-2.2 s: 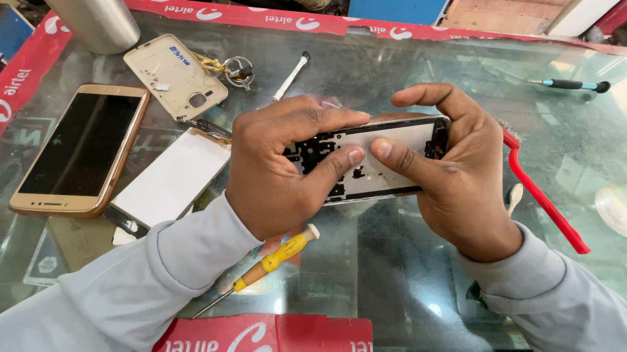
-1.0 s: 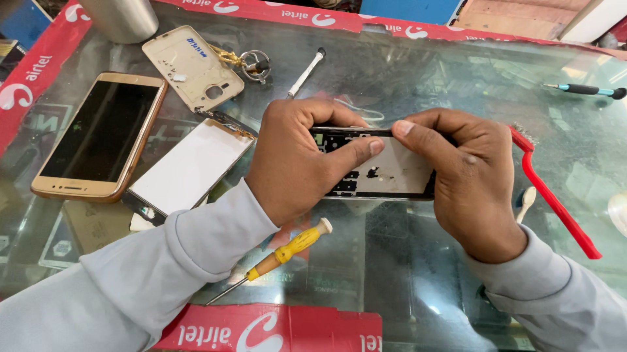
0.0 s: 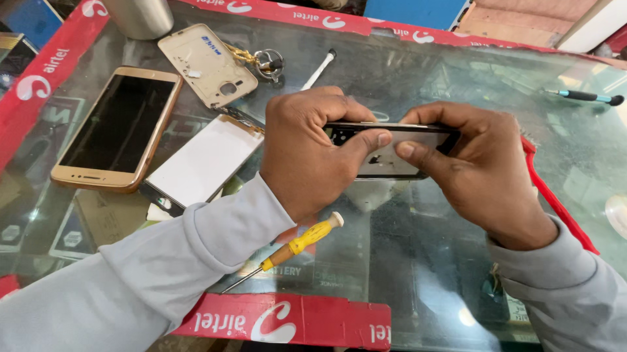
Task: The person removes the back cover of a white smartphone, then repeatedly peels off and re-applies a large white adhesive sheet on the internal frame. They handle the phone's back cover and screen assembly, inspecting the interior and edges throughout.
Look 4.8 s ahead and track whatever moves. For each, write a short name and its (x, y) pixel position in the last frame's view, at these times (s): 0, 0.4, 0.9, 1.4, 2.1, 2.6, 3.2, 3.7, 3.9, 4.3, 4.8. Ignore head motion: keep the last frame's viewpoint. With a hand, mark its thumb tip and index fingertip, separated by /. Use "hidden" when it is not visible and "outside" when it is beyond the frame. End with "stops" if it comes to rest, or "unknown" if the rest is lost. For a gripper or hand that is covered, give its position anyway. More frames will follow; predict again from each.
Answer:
white smartphone body: (389, 151) (388, 153) (392, 145) (384, 154) (384, 158) (382, 164) (387, 158) (398, 152) stops
left hand: (383, 136)/(375, 127) (383, 138)/(373, 131) (374, 122)/(376, 111) (372, 139)/(375, 130) (374, 129)/(383, 113) (365, 133)/(372, 128) (378, 150)/(384, 118) (383, 148)/(372, 108) (384, 148)/(371, 128) stops
right hand: (402, 149)/(402, 129) (399, 147)/(406, 127) (404, 133)/(405, 110) (391, 139)/(393, 123) (386, 140)/(388, 115) (376, 141)/(382, 119) (385, 149)/(400, 122) (395, 147)/(424, 127) (396, 147)/(421, 128) (393, 146)/(415, 129) (390, 148)/(412, 126)

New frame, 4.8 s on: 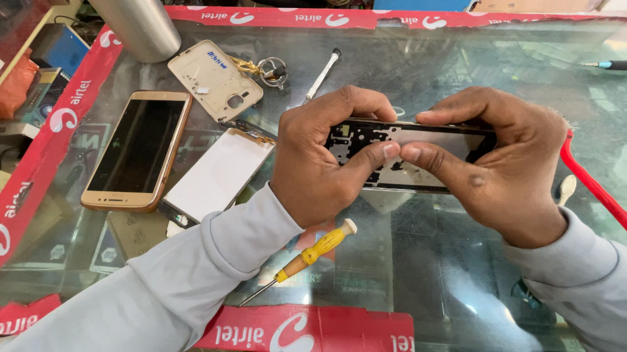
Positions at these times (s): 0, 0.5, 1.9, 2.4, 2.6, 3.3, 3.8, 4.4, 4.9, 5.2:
white smartphone body: (409, 155) (411, 154) (410, 159) (410, 159) (415, 157) (421, 143) (419, 142) (420, 144) (414, 148) (404, 151)
left hand: (394, 149)/(383, 125) (393, 149)/(382, 103) (396, 155)/(385, 125) (396, 156)/(384, 106) (395, 156)/(386, 106) (396, 151)/(387, 134) (397, 150)/(390, 127) (396, 149)/(395, 127) (396, 148)/(391, 120) (389, 144)/(388, 112)
right hand: (403, 147)/(425, 122) (407, 145)/(433, 125) (409, 149)/(425, 124) (413, 149)/(429, 126) (414, 147)/(436, 125) (419, 143)/(445, 133) (414, 138)/(440, 126) (416, 139)/(440, 126) (409, 137)/(431, 120) (408, 140)/(420, 117)

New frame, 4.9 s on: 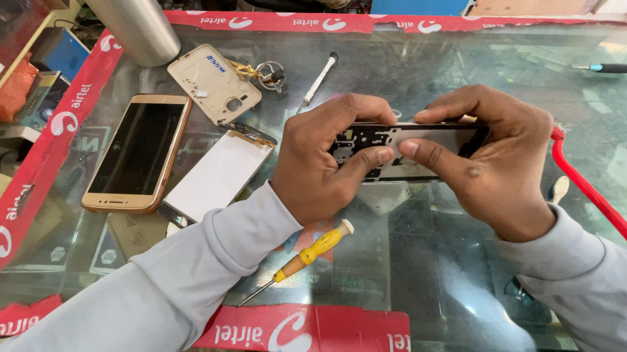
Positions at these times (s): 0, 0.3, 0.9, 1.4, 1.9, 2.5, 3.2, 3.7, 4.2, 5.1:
white smartphone body: (408, 152) (398, 155) (399, 113) (403, 112) (410, 111) (399, 111) (384, 127) (385, 123) (385, 123) (389, 101)
left hand: (390, 151)/(384, 124) (383, 148)/(381, 117) (358, 137)/(355, 48) (380, 158)/(357, 30) (387, 162)/(368, 14) (383, 144)/(359, 37) (366, 111)/(361, 82) (366, 113)/(353, 71) (370, 119)/(345, 60) (352, 110)/(364, 69)
right hand: (403, 141)/(423, 124) (402, 144)/(413, 121) (410, 164)/(415, 69) (416, 166)/(418, 73) (429, 169)/(430, 69) (434, 158)/(407, 100) (411, 139)/(399, 170) (412, 138)/(396, 159) (409, 139)/(390, 154) (396, 134)/(420, 84)

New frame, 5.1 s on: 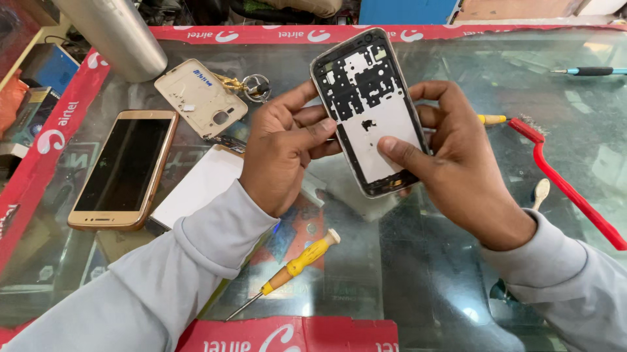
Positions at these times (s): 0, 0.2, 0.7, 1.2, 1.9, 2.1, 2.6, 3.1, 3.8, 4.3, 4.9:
white smartphone body: (370, 112) (367, 116) (385, 90) (383, 84) (374, 94) (370, 93) (374, 109) (371, 125) (365, 146) (371, 146) (387, 179)
left hand: (334, 122)/(346, 82) (348, 136)/(347, 85) (362, 155)/(363, 131) (361, 157)/(361, 129) (360, 163)/(360, 126) (362, 155)/(356, 123) (353, 139)/(348, 107) (358, 135)/(352, 103) (357, 132)/(339, 100) (356, 117)/(345, 109) (365, 129)/(370, 132)
right hand: (378, 145)/(400, 95) (378, 150)/(385, 116) (389, 143)/(386, 99) (394, 156)/(380, 97) (386, 160)/(384, 102) (385, 165)/(385, 110) (384, 143)/(384, 114) (382, 158)/(379, 127) (374, 156)/(363, 128) (388, 145)/(375, 119) (413, 128)/(397, 119)

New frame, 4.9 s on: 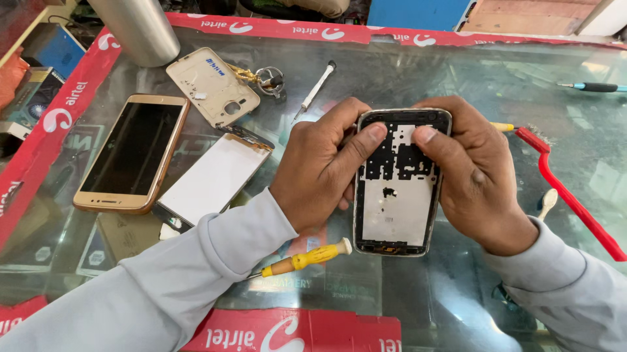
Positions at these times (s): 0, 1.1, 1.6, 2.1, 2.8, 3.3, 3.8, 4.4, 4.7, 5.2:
white smartphone body: (398, 181) (417, 102) (386, 103) (367, 117) (361, 119) (377, 110) (415, 99) (409, 97) (395, 115) (409, 137)
left hand: (381, 130)/(385, 133) (361, 114)/(352, 79) (369, 134)/(357, 87) (380, 160)/(386, 101) (367, 133)/(359, 97) (358, 120)/(363, 98) (382, 161)/(380, 140) (382, 162)/(381, 142) (377, 143)/(380, 117) (383, 136)/(385, 126)
right hand: (427, 132)/(411, 122) (432, 110)/(425, 90) (400, 152)/(387, 94) (377, 183)/(385, 86) (387, 159)/(381, 132) (398, 150)/(394, 129) (431, 111)/(426, 105) (433, 110)/(418, 106) (418, 125)/(406, 122) (421, 116)/(403, 111)

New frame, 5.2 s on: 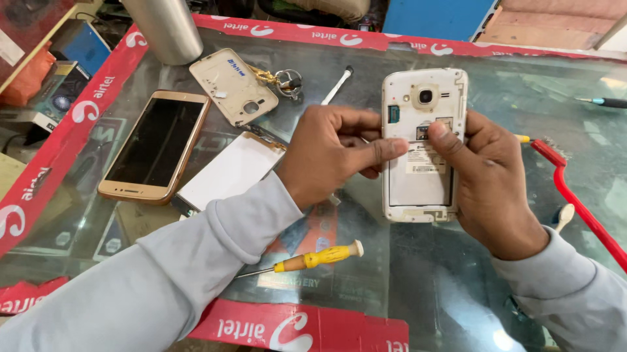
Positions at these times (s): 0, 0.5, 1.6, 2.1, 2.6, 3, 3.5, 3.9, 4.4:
small white piece: (219, 94) hidden hidden hidden hidden (338, 125) (340, 132) (332, 126) (306, 118)
left hand: (398, 143)/(400, 133) (210, 92)/(224, 81) (336, 94)/(340, 89) (363, 128)/(365, 121) (359, 130)/(363, 122) (343, 127)/(363, 115) (340, 122)/(359, 119) (336, 127)/(353, 114) (248, 70)/(245, 60)

